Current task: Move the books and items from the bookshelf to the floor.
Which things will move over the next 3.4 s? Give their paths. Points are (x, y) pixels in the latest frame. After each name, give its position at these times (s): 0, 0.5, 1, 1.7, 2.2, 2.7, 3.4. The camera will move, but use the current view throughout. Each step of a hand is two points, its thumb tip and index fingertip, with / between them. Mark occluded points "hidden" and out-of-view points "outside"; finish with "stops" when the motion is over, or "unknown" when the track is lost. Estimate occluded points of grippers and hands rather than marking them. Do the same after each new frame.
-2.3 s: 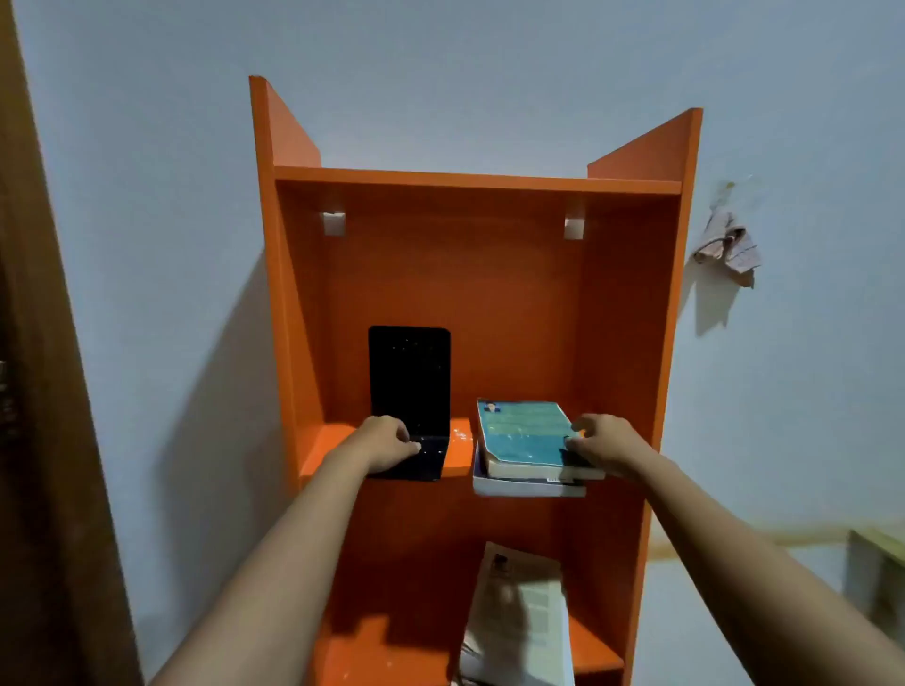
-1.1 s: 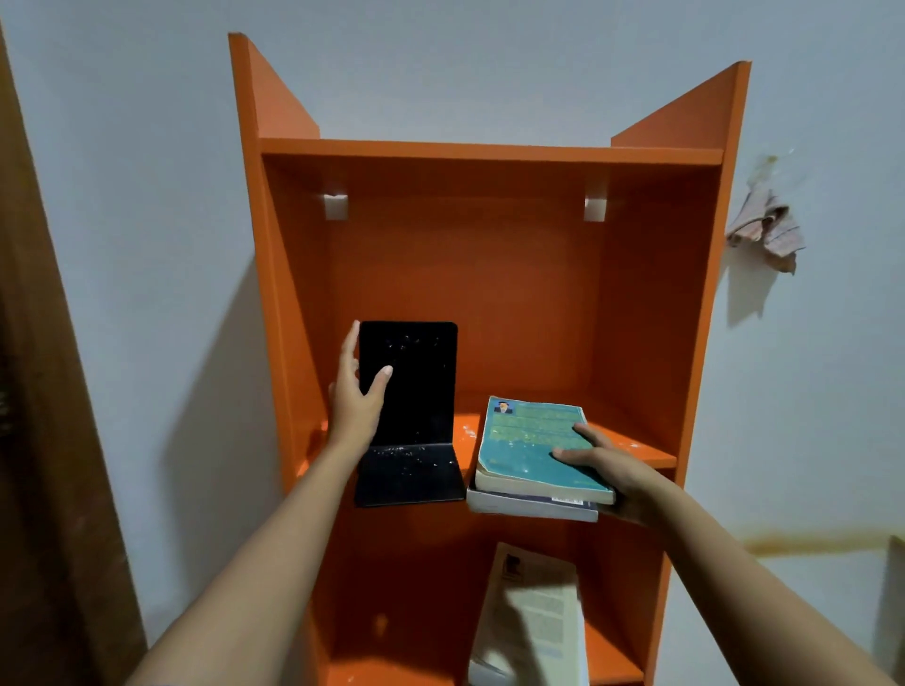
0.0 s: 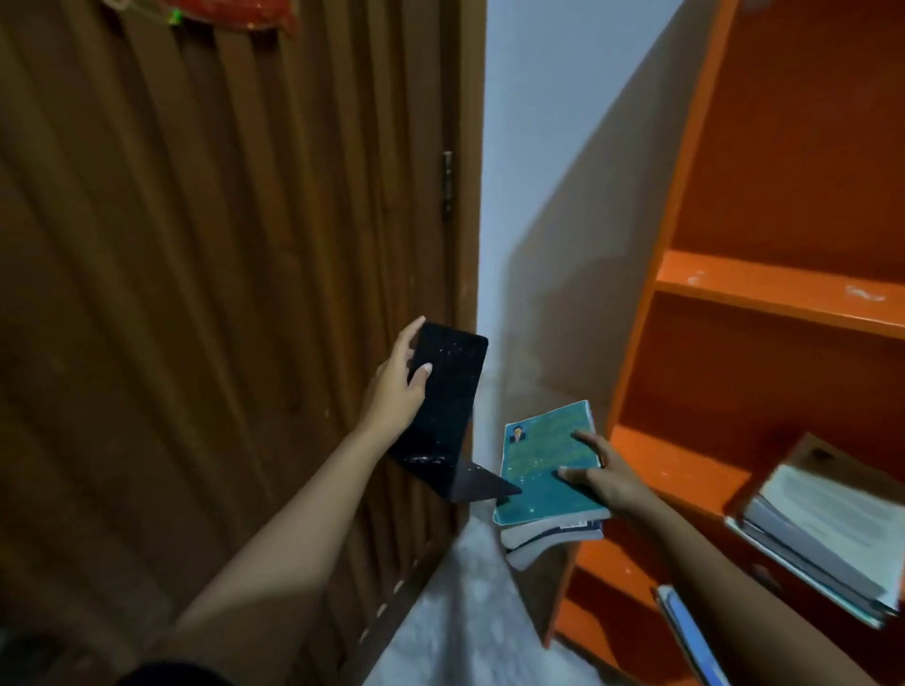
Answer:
black metal bookend: (444, 417) (416, 508) (432, 665) outside outside (448, 672) (448, 672)
book stack with teal cover: (549, 474) (486, 524) (485, 656) (479, 675) (477, 672) (477, 664) (477, 664)
left hand: (430, 365)/(425, 316) (374, 499)/(365, 465) (394, 666)/(386, 640) outside/(397, 685) outside/(407, 682) outside/(406, 674) (485, 539)/(473, 524)
right hand: (557, 476)/(566, 435) (498, 525)/(492, 496) (492, 658)/(490, 627) (485, 685)/(489, 654) outside/(488, 668) (498, 674)/(487, 659) (561, 545)/(555, 527)

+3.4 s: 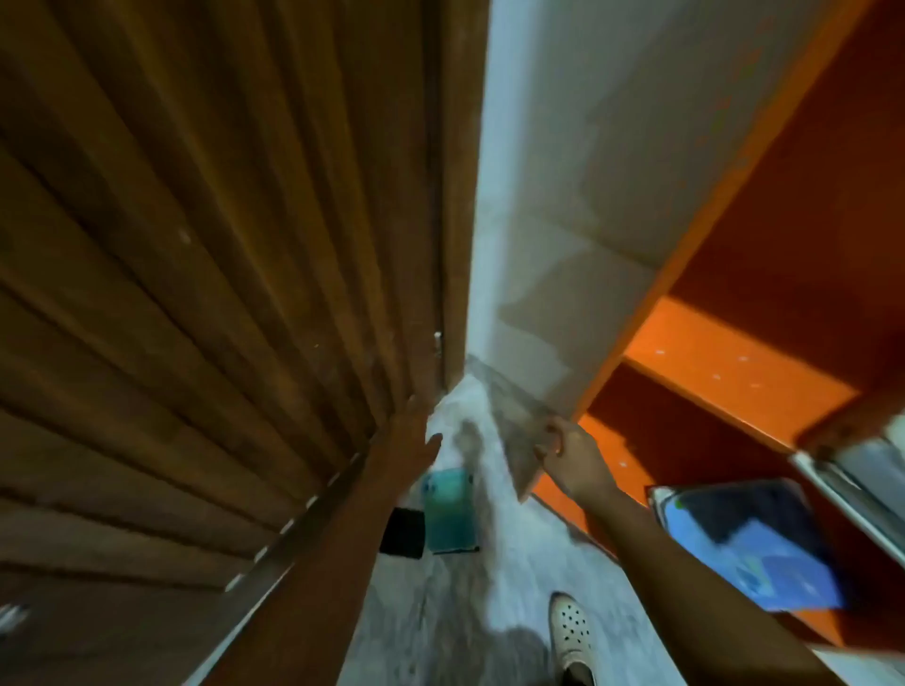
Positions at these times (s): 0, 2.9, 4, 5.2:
book stack with cream cover: (865, 488) (458, 482) (464, 522) (460, 523)
books with blue cover: (747, 545) (302, 528) (385, 553) (433, 529)
left hand: (441, 429)/(431, 407) (282, 528)/(264, 483) (340, 538)/(328, 519) (395, 517)/(382, 505)
right hand: (541, 449)/(540, 424) (482, 488)/(494, 471) (476, 531)/(485, 518) (478, 532)/(481, 522)

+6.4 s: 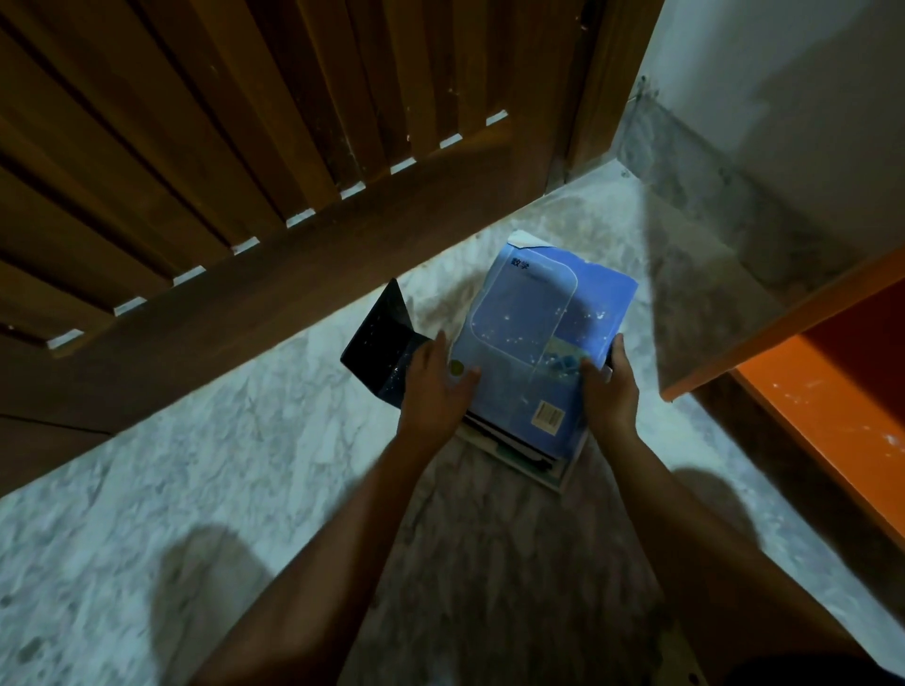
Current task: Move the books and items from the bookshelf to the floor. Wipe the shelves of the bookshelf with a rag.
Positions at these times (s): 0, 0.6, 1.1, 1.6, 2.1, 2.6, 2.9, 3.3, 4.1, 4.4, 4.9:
books with blue cover: (540, 344) (543, 341) (558, 297) stops
left hand: (475, 362)/(438, 328) (496, 363)/(454, 321) (459, 316)/(435, 289) unknown

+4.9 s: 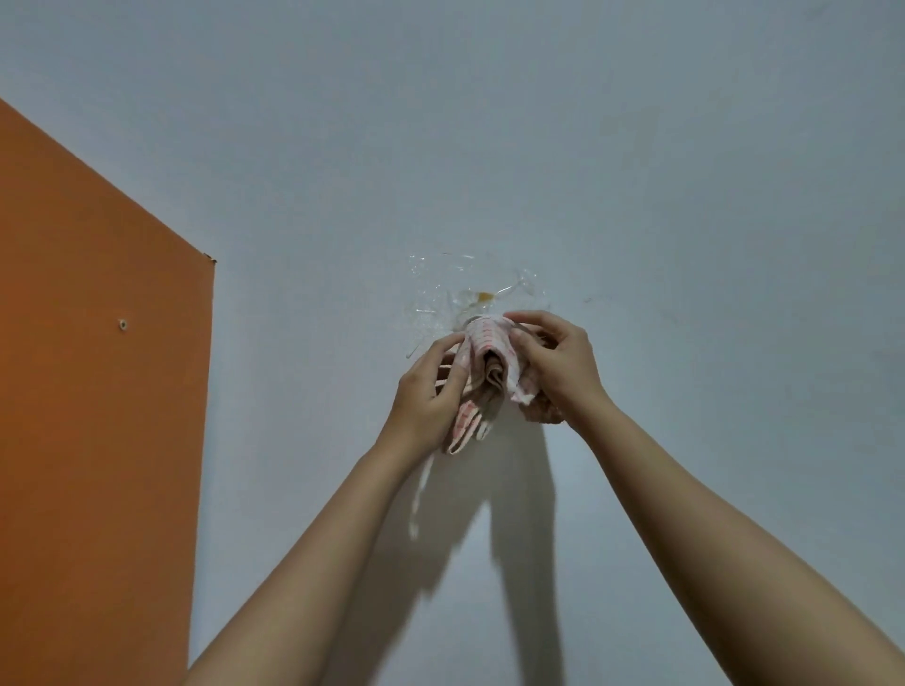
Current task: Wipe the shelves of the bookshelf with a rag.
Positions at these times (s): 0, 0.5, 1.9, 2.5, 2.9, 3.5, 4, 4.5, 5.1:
pink and white checked rag: (489, 373) (509, 514) hidden hidden hidden hidden outside outside outside
left hand: (466, 355)/(472, 336) (497, 448)/(485, 421) unknown
right hand: (511, 333)/(504, 319) (542, 432)/(525, 422) unknown

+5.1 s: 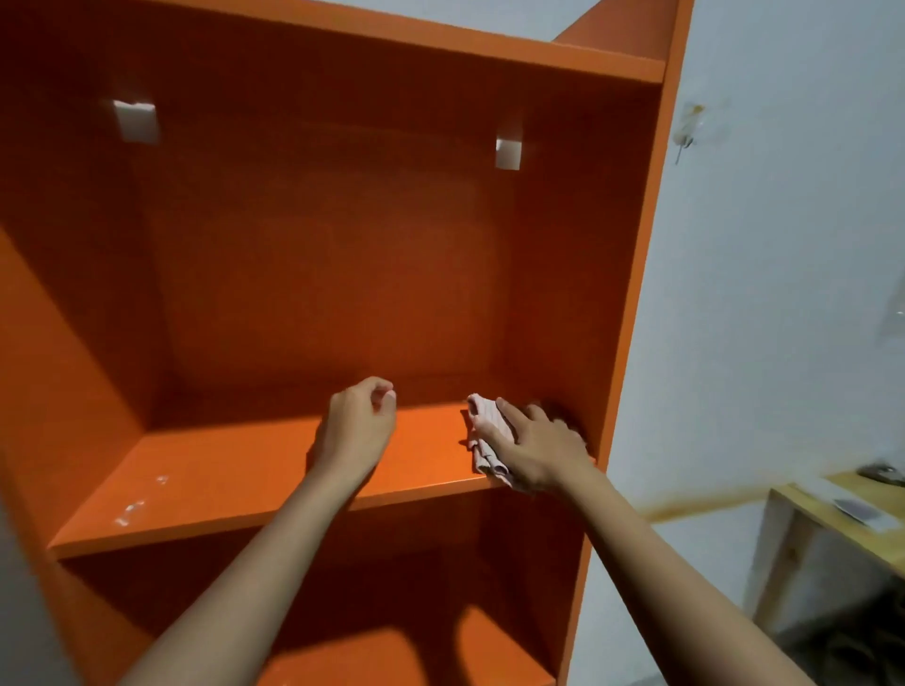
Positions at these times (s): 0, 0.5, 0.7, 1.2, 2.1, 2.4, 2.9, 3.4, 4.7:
pink and white checked rag: (491, 437) (449, 413) (422, 423) (383, 486) (368, 414) (305, 445) (200, 519) (248, 412) (119, 545)
left hand: (387, 390)/(390, 387) (332, 423)/(315, 413) (329, 423)/(312, 414) (289, 445)/(276, 433) (13, 390)/outside (16, 401)/outside (25, 410)/outside (28, 411)/outside (11, 412)/outside
right hand: (480, 422)/(497, 394) (431, 405)/(442, 394) (406, 417)/(406, 395) (365, 485)/(365, 468) (355, 400)/(348, 395) (285, 439)/(266, 437) (165, 514)/(154, 522) (228, 393)/(220, 383) (92, 543)/(75, 529)

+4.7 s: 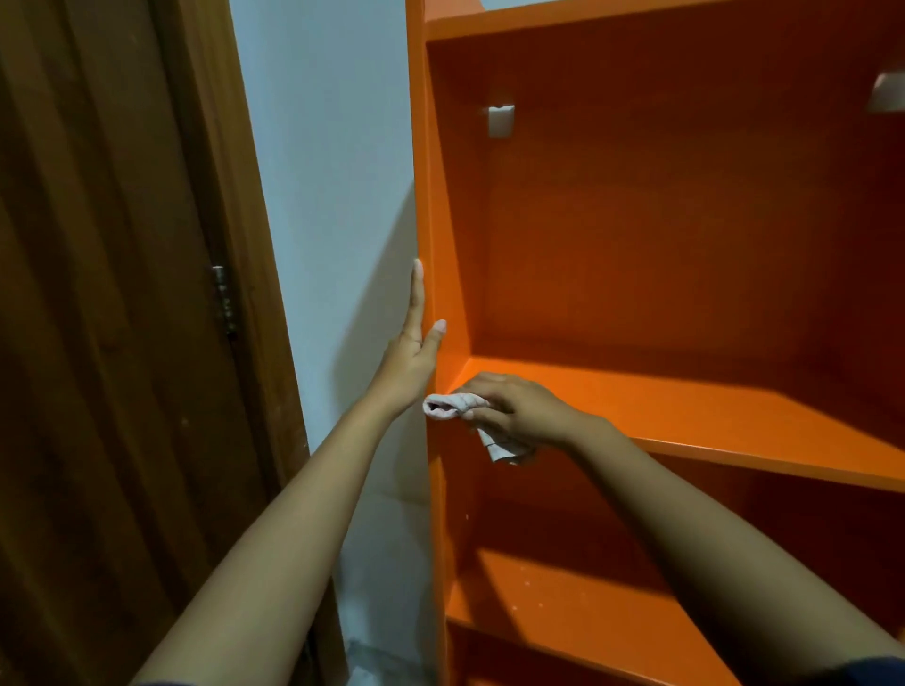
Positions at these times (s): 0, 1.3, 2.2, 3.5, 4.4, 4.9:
pink and white checked rag: (474, 420) (720, 647) (487, 620) (478, 624) outside outside
left hand: (449, 315)/(415, 256) (447, 519)/(418, 488) (453, 515)/(418, 518) (445, 519)/(420, 490) (448, 563)/(453, 533) (447, 666)/(428, 636)
right hand: (462, 413)/(451, 403) (728, 651)/(737, 608) (481, 638)/(452, 618) (463, 613)/(459, 619) outside (531, 681)/(515, 682)

